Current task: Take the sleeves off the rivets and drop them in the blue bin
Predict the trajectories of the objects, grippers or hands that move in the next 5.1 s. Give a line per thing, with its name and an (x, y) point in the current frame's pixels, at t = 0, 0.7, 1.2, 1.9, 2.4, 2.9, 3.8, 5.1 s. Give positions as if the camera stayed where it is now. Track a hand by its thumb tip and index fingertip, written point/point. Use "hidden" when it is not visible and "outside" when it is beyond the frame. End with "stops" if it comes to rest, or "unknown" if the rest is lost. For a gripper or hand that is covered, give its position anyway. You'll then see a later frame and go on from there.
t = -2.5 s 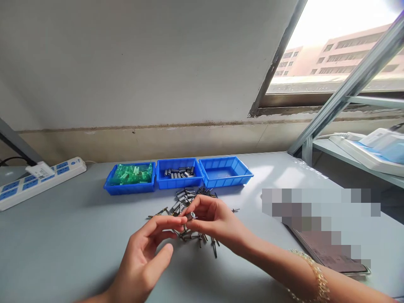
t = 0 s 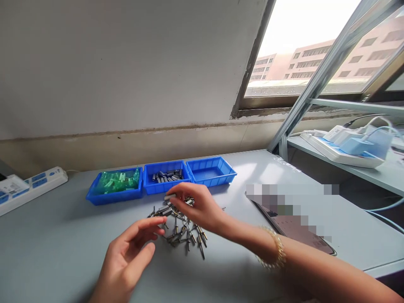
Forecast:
grey metal sleeve: hidden hidden hidden hidden hidden (166, 206) (172, 218) (165, 184)
left hand: (157, 240)/(163, 224) (155, 232)/(161, 221) (156, 235)/(161, 225) (155, 233)/(161, 223) (156, 234)/(162, 225) (157, 232)/(160, 217) (166, 250)/(170, 221) (147, 221)/(156, 209)
right hand: (170, 199)/(167, 199) (175, 212)/(172, 214) (174, 209)/(171, 211) (170, 210)/(169, 206) (172, 208)/(168, 209) (175, 208)/(168, 208) (170, 222)/(167, 222) (167, 186)/(162, 186)

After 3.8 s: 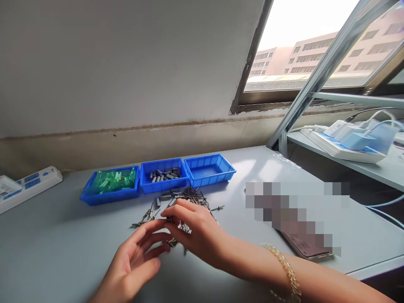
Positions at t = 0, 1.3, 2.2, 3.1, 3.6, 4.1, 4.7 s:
grey metal sleeve: (168, 219) (161, 183) hidden hidden hidden hidden hidden
grey metal sleeve: hidden hidden (146, 211) (166, 218) (166, 222) (170, 169) hidden
left hand: (161, 252)/(166, 222) (142, 222)/(151, 210) (153, 208)/(159, 211) (164, 226)/(166, 220) (156, 232)/(160, 221) (145, 225)/(150, 214) (143, 228)/(150, 218)
right hand: (166, 223)/(163, 223) (164, 186)/(158, 186) (176, 204)/(172, 209) (169, 217)/(166, 217) (168, 226)/(168, 222) (170, 173)/(166, 168) (173, 199)/(175, 208)

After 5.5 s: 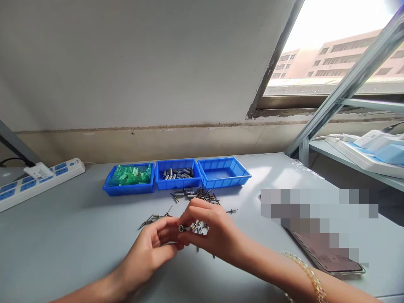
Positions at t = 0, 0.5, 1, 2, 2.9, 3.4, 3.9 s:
grey metal sleeve: (183, 228) (186, 209) hidden hidden hidden hidden hidden
grey metal sleeve: hidden hidden hidden (186, 228) (184, 185) hidden hidden
left hand: (186, 247)/(190, 227) (171, 238)/(179, 231) (169, 234)/(175, 228) (184, 262)/(196, 231) (170, 236)/(179, 219) (170, 234)/(179, 221) (168, 234)/(178, 223)
right hand: (180, 233)/(182, 232) (180, 217)/(184, 211) (192, 191)/(187, 197) (180, 235)/(180, 231) (185, 189)/(181, 188) (206, 200)/(202, 209) (196, 202)/(192, 203)

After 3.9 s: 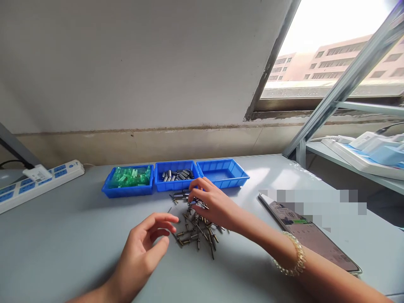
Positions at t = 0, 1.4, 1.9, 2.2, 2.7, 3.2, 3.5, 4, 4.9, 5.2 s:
grey metal sleeve: hidden (186, 218) (184, 175) hidden hidden hidden hidden hidden hidden hidden
grey metal sleeve: hidden hidden hidden hidden hidden (183, 222) (179, 230) (184, 212) hidden hidden
left hand: (167, 235)/(176, 224) (173, 245)/(183, 220) (170, 239)/(176, 222) (171, 239)/(178, 226) (173, 241)/(179, 228) (179, 254)/(186, 219) (181, 255)/(188, 224) (170, 242)/(178, 224) (169, 240)/(177, 225) (169, 240)/(174, 215)
right hand: (195, 203)/(190, 204) (178, 229)/(184, 221) (186, 181)/(181, 179) (195, 196)/(193, 203) (196, 198)/(194, 205) (178, 226)/(178, 227) (178, 233)/(176, 234) (176, 218)/(181, 213) (194, 196)/(192, 202) (188, 207)/(184, 206)

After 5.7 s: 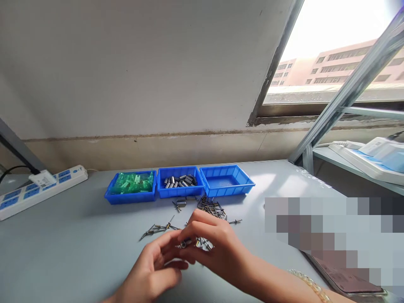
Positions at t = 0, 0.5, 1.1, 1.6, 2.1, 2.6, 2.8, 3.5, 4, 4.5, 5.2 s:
grey metal sleeve: (185, 243) (189, 221) hidden hidden hidden hidden hidden hidden hidden hidden hidden
grey metal sleeve: hidden hidden hidden (185, 215) (182, 229) (186, 178) hidden hidden hidden hidden hidden
grey metal sleeve: hidden hidden hidden hidden hidden hidden hidden (188, 207) (181, 236) (184, 214) hidden
grey metal sleeve: hidden hidden hidden (180, 199) (180, 199) (180, 199) (180, 199) (180, 199) (180, 199) (180, 199) (183, 210)
left hand: (183, 277)/(195, 237) (175, 256)/(183, 233) (172, 249)/(178, 231) (173, 253)/(178, 222) (174, 254)/(178, 222) (173, 251)/(177, 226) (172, 249)/(175, 225) (170, 249)/(175, 224) (178, 273)/(190, 231) (175, 253)/(180, 231) (172, 253)/(180, 233)
right hand: (181, 247)/(183, 249) (182, 228)/(191, 221) (187, 205)/(184, 210) (189, 217)/(185, 217) (180, 232)/(183, 233) (188, 183)/(185, 179) (195, 186)/(191, 187) (190, 211)/(188, 209) (179, 239)/(178, 243) (180, 222)/(179, 218) (187, 204)/(185, 203)

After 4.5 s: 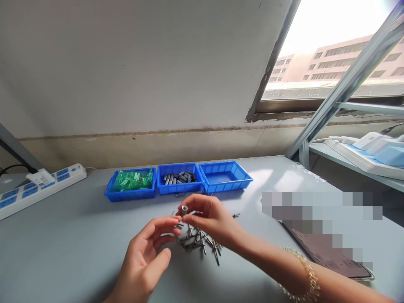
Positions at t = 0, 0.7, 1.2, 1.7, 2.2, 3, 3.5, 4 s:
smartphone: (314, 238) (314, 238) (314, 238) (314, 238) (314, 238) (314, 238) (314, 238) (334, 243)
grey metal sleeve: (180, 194) (183, 205) (185, 213) (187, 229) (183, 202) hidden hidden hidden
left hand: (176, 247)/(180, 225) (173, 247)/(180, 228) (178, 249)/(180, 219) (180, 254)/(184, 223) (175, 250)/(181, 227) (171, 245)/(177, 226) (166, 242)/(174, 225) (169, 241)/(173, 224)
right hand: (180, 217)/(180, 213) (187, 199)/(185, 199) (189, 217)/(185, 216) (184, 233)/(184, 234) (182, 205)/(180, 202) (311, 233)/(296, 225) (302, 220)/(306, 206) (315, 236)/(320, 220)

